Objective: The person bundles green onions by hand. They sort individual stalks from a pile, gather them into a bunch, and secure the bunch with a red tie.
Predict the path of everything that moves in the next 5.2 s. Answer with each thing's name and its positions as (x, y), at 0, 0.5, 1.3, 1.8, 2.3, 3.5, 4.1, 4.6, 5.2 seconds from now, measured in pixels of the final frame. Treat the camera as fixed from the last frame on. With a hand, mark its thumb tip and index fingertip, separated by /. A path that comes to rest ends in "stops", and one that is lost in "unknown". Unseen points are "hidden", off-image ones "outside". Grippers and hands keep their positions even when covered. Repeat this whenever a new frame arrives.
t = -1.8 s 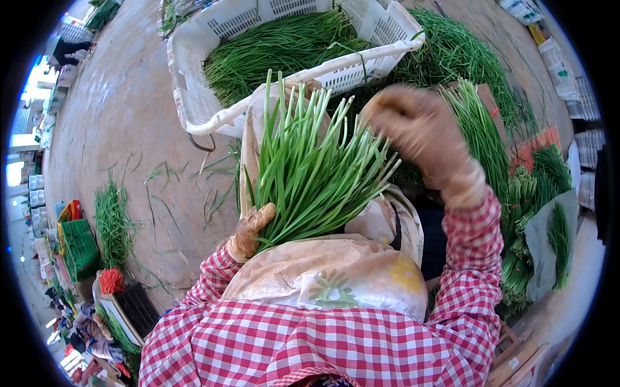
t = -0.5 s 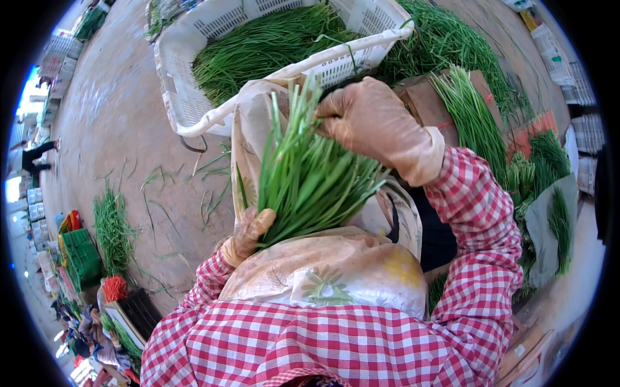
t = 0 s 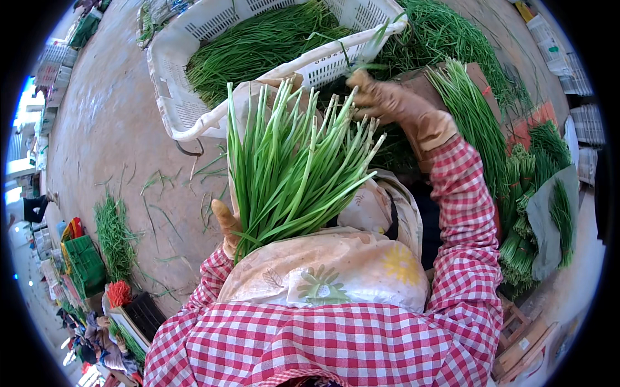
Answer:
bunch of green onions: (291, 169) (285, 170) (292, 168) (289, 169) (291, 166) (281, 163) (410, 97) (490, 141) (488, 186)
left hand: (208, 207)/(257, 178) (208, 207)/(250, 172) (223, 205)/(265, 182) (209, 207)/(259, 175) (256, 230)/(277, 183) (257, 225)/(252, 169) (395, 171)/(385, 112) (383, 140)/(362, 80) (345, 138)/(351, 110)
right hand: (360, 81)/(347, 90) (363, 91)/(362, 89) (389, 72)/(402, 56) (367, 79)/(365, 80) (387, 138)/(322, 132) (438, 30)/(430, 22) (393, 131)/(375, 108) (490, 158)/(464, 143) (483, 206)/(466, 189)

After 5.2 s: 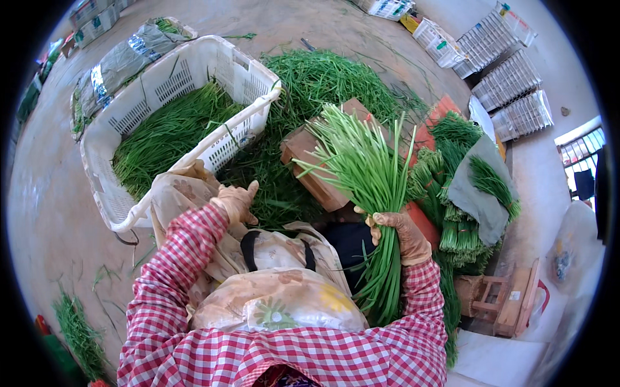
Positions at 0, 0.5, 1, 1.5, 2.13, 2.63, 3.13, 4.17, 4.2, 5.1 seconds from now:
bunch of green onions: (380, 198) (354, 202) (361, 206) (348, 209) (369, 212) (284, 199) (265, 195) (280, 208) stops
left hand: (254, 204)/(254, 179) (301, 176)/(297, 164) (262, 185)/(254, 185) (276, 163)/(280, 186) (265, 214)/(261, 195) (262, 154)/(273, 148) (239, 150)/(268, 141) (263, 145)/(273, 131) (260, 143)/(274, 131) (279, 155)/(279, 142)
right hand: (380, 216)/(363, 209) (345, 233)/(340, 221) (349, 231)/(356, 217) (337, 234)/(344, 218) (372, 230)/(350, 219) (282, 225)/(308, 193) (286, 193)/(290, 204) (272, 190)/(288, 181) (274, 187)/(289, 180) (275, 210)/(285, 211)

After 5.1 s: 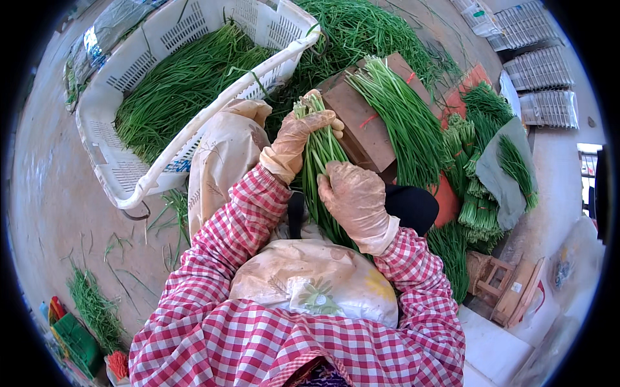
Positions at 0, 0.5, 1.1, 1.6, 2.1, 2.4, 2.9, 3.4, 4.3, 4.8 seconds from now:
bunch of green onions: (325, 174) (327, 187) (331, 198) (319, 179) (233, 111) (257, 122) (284, 56) (382, 76) (276, 98) hidden
left hand: (327, 114)/(321, 96) (319, 113)/(318, 95) (332, 132)/(315, 90) (272, 90)/(289, 64) (101, 36)/(116, 17) (150, 2)/outside unknown
right hand: (321, 181)/(331, 182) (331, 162)/(344, 160) (327, 156)/(334, 150) (381, 42)/(355, 35) (354, 209)/(358, 194) (450, 133)/(453, 93) (392, 164)/(398, 138) (370, 162)/(401, 134) (326, 138)/(316, 122) (283, 160)/(284, 152)

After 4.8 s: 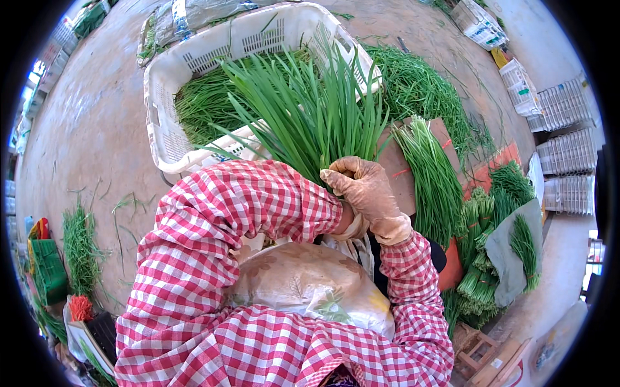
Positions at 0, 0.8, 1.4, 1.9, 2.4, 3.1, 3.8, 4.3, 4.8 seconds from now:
bunch of green onions: hidden hidden (302, 127) (295, 131) (419, 141) (489, 158) (460, 161) (449, 170) (440, 194)
right hand: (325, 177)/(327, 172) (357, 174)/(351, 177) (307, 176)/(311, 160) (374, 213)/(362, 210) (378, 212)/(397, 112) (493, 175)/(500, 158) (459, 175)/(472, 158) (447, 192)/(462, 172) (444, 210)/(456, 184)

